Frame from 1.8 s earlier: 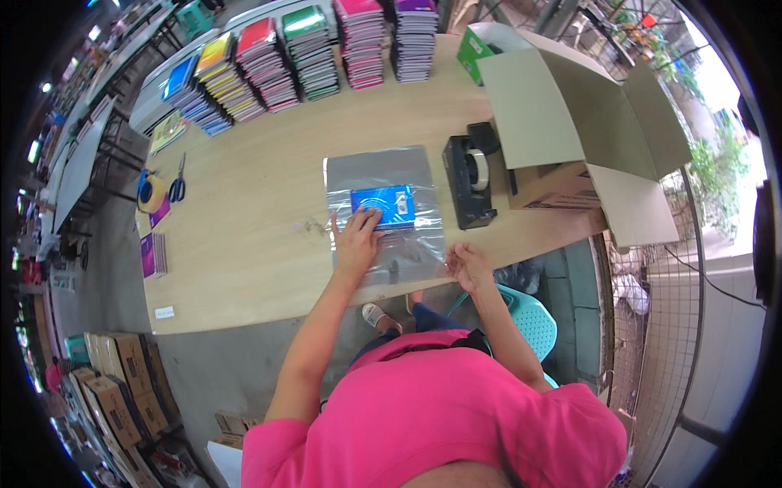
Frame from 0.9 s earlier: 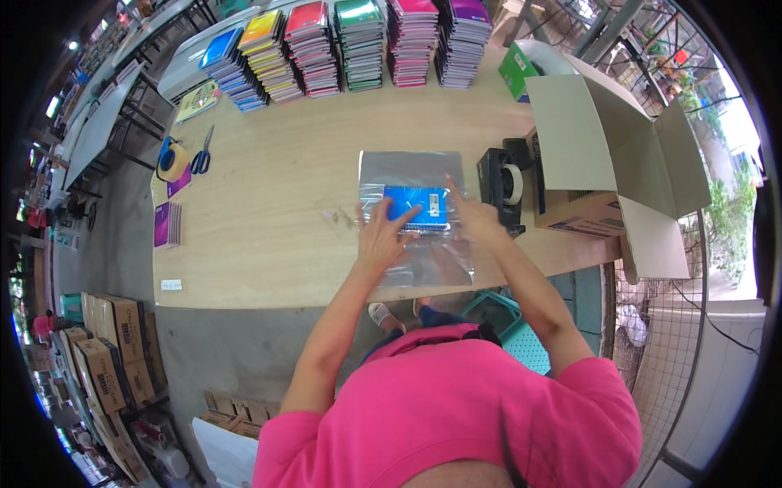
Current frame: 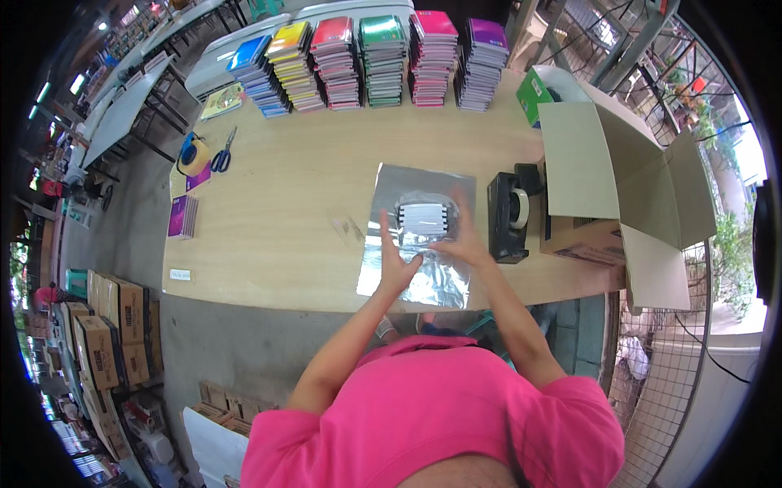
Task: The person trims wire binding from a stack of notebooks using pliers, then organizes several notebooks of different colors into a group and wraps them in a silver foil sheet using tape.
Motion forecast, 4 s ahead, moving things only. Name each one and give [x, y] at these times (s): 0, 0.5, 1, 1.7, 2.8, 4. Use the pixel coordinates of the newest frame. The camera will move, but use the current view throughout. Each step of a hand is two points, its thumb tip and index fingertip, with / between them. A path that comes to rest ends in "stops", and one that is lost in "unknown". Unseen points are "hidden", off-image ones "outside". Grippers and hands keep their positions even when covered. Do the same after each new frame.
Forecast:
left hand: [420, 256]/[384, 214] [391, 249]/[429, 229] [404, 254]/[430, 232] [431, 230]/[426, 206] [425, 229]/[423, 222] [439, 236]/[447, 175]
right hand: [434, 239]/[459, 193] [451, 222]/[449, 217] [427, 221]/[445, 169] [428, 220]/[442, 167] [528, 241]/[529, 240] [428, 260]/[427, 261]

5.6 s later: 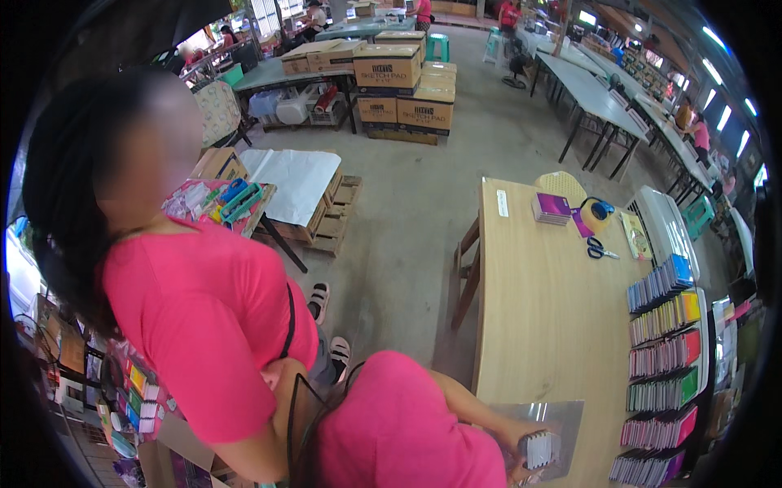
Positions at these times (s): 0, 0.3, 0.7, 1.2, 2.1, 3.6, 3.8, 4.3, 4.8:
plastic-wrapped stack of small spiral notebooks: [539, 450] [537, 451] [531, 445] [528, 445] [525, 446] [520, 448] [521, 441] [519, 451] [509, 458]
left hand: [510, 462]/[554, 429] [512, 455]/[534, 436] [506, 439]/[532, 448] [500, 432]/[525, 462] [518, 449]/[536, 444] [523, 450]/[533, 450] [523, 442]/[531, 443] [519, 450]/[524, 451] [503, 459]/[546, 454]
right hand: [541, 444]/[561, 440] [527, 473]/[546, 464] [537, 470]/[539, 468] [532, 467]/[537, 461] [529, 447]/[569, 445] outside outside [521, 459]/[508, 462] [500, 470]/[495, 465]

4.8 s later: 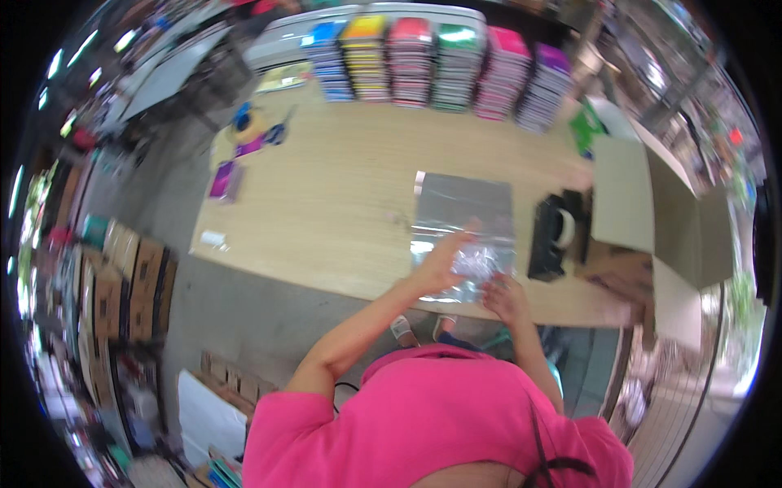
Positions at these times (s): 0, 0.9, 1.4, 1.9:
plastic-wrapped stack of small spiral notebooks: [475, 262] [265, 182] [258, 182] [225, 192]
left hand: [468, 281]/[472, 234] [227, 186]/[217, 182] [229, 186]/[217, 183] [270, 235]/[233, 232]
right hand: [489, 271]/[483, 274] [262, 185]/[281, 164] [249, 188]/[266, 170] [134, 130]/[124, 201]

